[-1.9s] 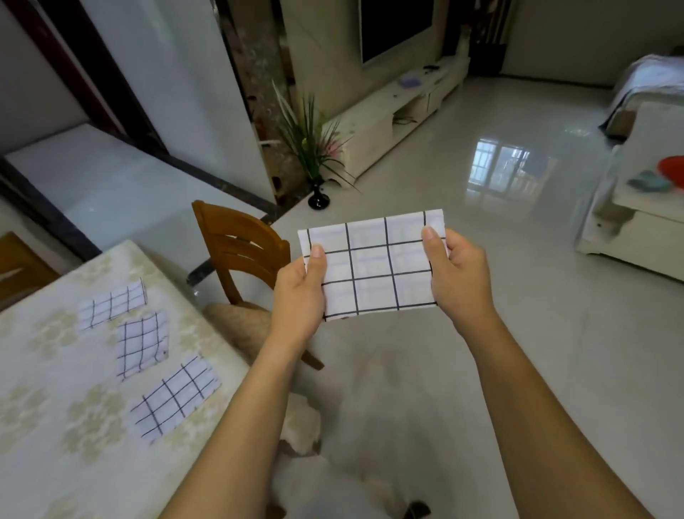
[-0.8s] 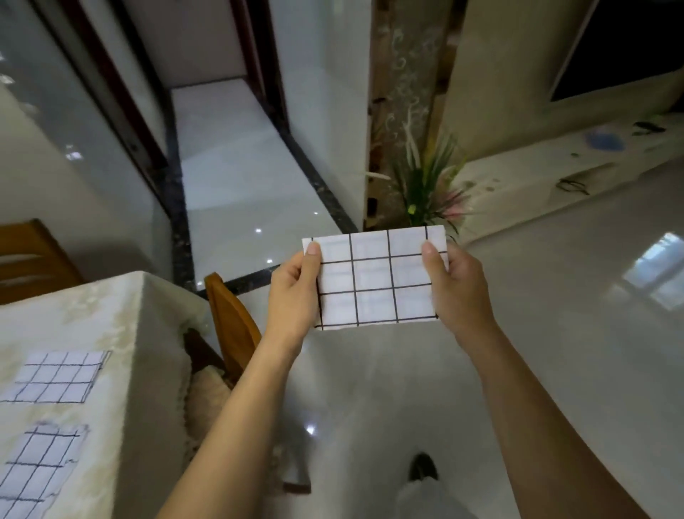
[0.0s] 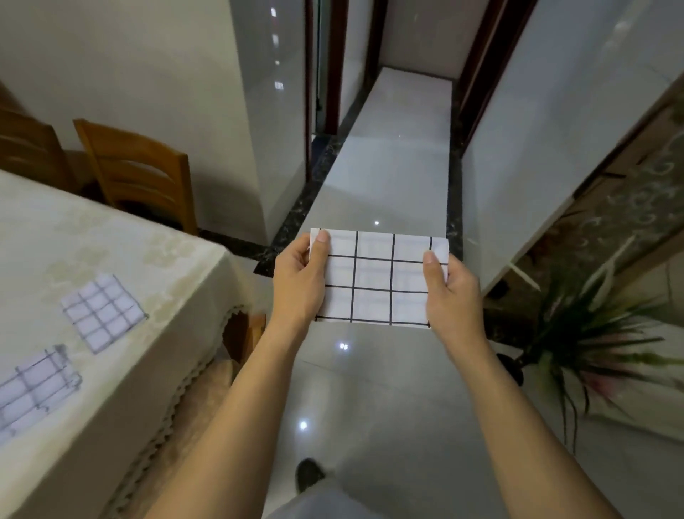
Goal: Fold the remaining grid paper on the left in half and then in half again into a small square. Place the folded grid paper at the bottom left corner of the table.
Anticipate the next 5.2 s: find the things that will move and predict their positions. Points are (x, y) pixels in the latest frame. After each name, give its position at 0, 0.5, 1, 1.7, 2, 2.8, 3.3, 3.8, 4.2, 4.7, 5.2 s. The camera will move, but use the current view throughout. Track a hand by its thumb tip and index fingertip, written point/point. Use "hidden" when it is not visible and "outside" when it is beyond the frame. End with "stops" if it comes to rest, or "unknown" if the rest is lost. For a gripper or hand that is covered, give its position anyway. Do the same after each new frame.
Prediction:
white grid-patterned folded sheet: (376, 277) (289, 207) (208, 185) (147, 233) (159, 263) (165, 270) (166, 273) (162, 256) stops
left hand: (324, 235)/(333, 259) (245, 168)/(256, 171) (173, 156)/(188, 168) (114, 232)/(133, 238) (137, 265)/(152, 267) (164, 260)/(142, 265) (166, 248)/(143, 278) (159, 262)/(158, 272) (204, 309)/(199, 320) (267, 421)/(258, 447) outside
right hand: (427, 255)/(414, 273) (320, 167)/(313, 176) (229, 136)/(233, 148) (139, 182)/(156, 193) (137, 220)/(143, 225) (151, 241)/(130, 244) (162, 243)/(133, 252) (141, 245)/(134, 259) (188, 282)/(177, 294) (192, 376)/(180, 391) outside

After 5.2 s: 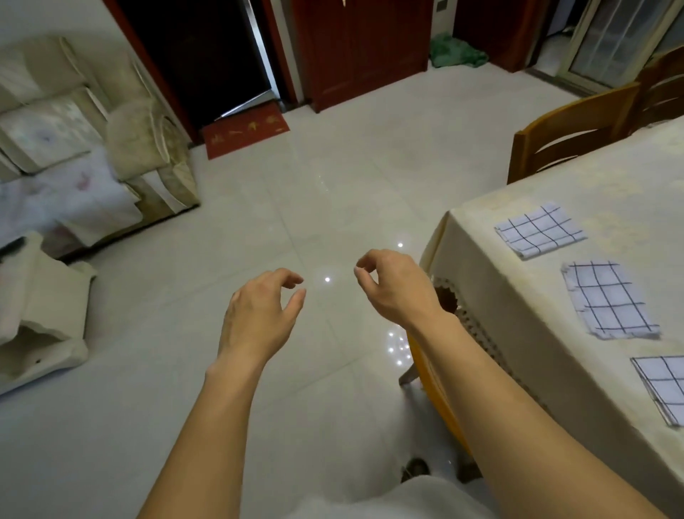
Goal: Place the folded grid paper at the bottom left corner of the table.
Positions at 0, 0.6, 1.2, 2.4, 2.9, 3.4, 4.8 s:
white grid-patterned folded sheet: (540, 231) (540, 231) (540, 231) (538, 230) (523, 218) (522, 212) (516, 219)
white grid-patterned folded sheet: (609, 300) (609, 300) (609, 300) (609, 300) (609, 300) (609, 300) (591, 286)
left hand: (301, 288)/(299, 279) (314, 171)/(318, 168) (414, 119)/(420, 117) (556, 221)/(575, 220) (544, 207)/(543, 212) (530, 212)/(554, 223) (626, 262)/(624, 262)
right hand: (359, 266)/(361, 266) (353, 173)/(362, 178) (445, 113)/(454, 115) (519, 225)/(542, 249) (504, 205)/(522, 235) (521, 203)/(536, 230) (622, 288)/(618, 303)

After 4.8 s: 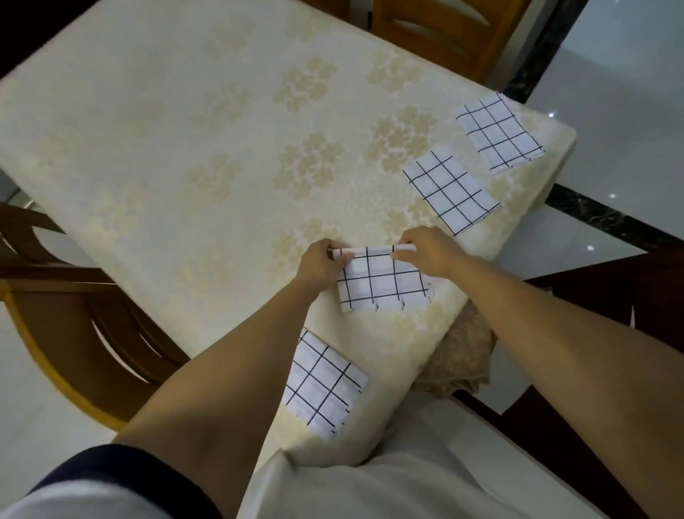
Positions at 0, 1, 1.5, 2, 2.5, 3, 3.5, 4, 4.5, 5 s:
white grid-patterned folded sheet: (382, 277) (354, 305) (357, 306) (365, 308) stops
white grid-patterned folded sheet: (451, 190) (451, 190) (451, 190) (451, 183) (456, 180) (427, 211) (411, 239) (416, 245) stops
left hand: (350, 254)/(343, 255) (340, 258)/(342, 237) (351, 286)/(354, 253) (408, 191)/(427, 172) (418, 183)/(420, 182) (398, 214)/(411, 202) (379, 253)/(394, 226) (406, 243)/(411, 213) (424, 221)/(424, 188) (442, 178)/(457, 152)
right hand: (391, 254)/(402, 254) (368, 298)/(381, 263) (369, 313)/(389, 280) (439, 224)/(445, 212) (456, 237)/(456, 212) (434, 258)/(430, 248) (407, 269)/(421, 268) (418, 256)/(446, 232) (458, 208)/(478, 192) (483, 162)/(503, 134)

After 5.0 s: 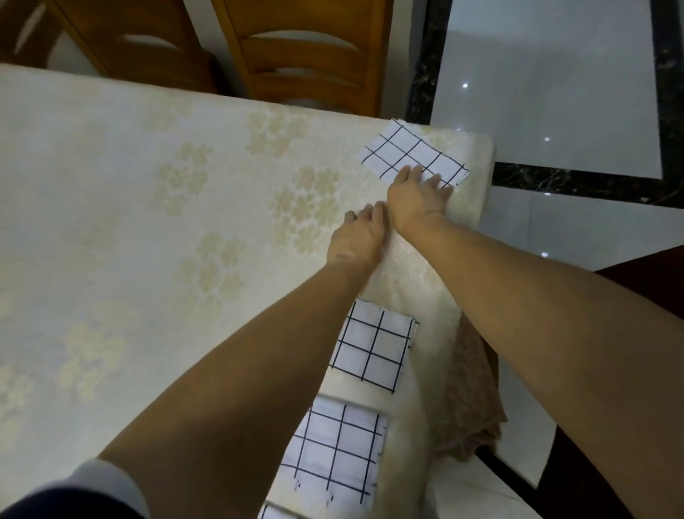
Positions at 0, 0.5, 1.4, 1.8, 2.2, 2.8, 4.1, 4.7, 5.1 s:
white grid-patterned folded sheet: (414, 158) (404, 199) (387, 243) stops
white grid-patterned folded sheet: (277, 513) (277, 513) (277, 513) (277, 513) (277, 513) (277, 513) (277, 513) (277, 513) outside
white grid-patterned folded sheet: (332, 449) (332, 449) (332, 449) (332, 449) (332, 449) (332, 449) (331, 439) (318, 427) (324, 430)
left hand: (366, 242)/(372, 206) (361, 214)/(377, 182) (350, 265)/(373, 238) (376, 248)/(377, 225) (387, 250)/(384, 214) (319, 293)/(302, 260) (289, 411)/(270, 374) (276, 411)/(257, 372) outside/(230, 472)
right hand: (405, 206)/(415, 167) (421, 234)/(407, 218) (405, 278)/(394, 247) (394, 256)/(392, 230) (397, 249)/(423, 216) (382, 297)/(407, 255) (315, 487)/(346, 412) (307, 485)/(343, 405) outside

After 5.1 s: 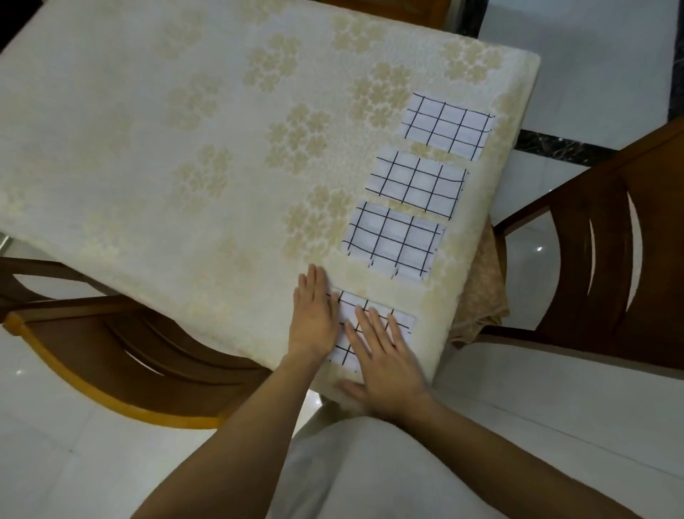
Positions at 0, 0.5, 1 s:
white grid-patterned folded sheet: (366, 335) (373, 321) (373, 313)
left hand: (334, 291)/(317, 267) (340, 292)/(333, 265) (328, 301)/(331, 265)
right hand: (339, 375)/(351, 320) (348, 348)/(362, 303) (363, 344)/(376, 303)

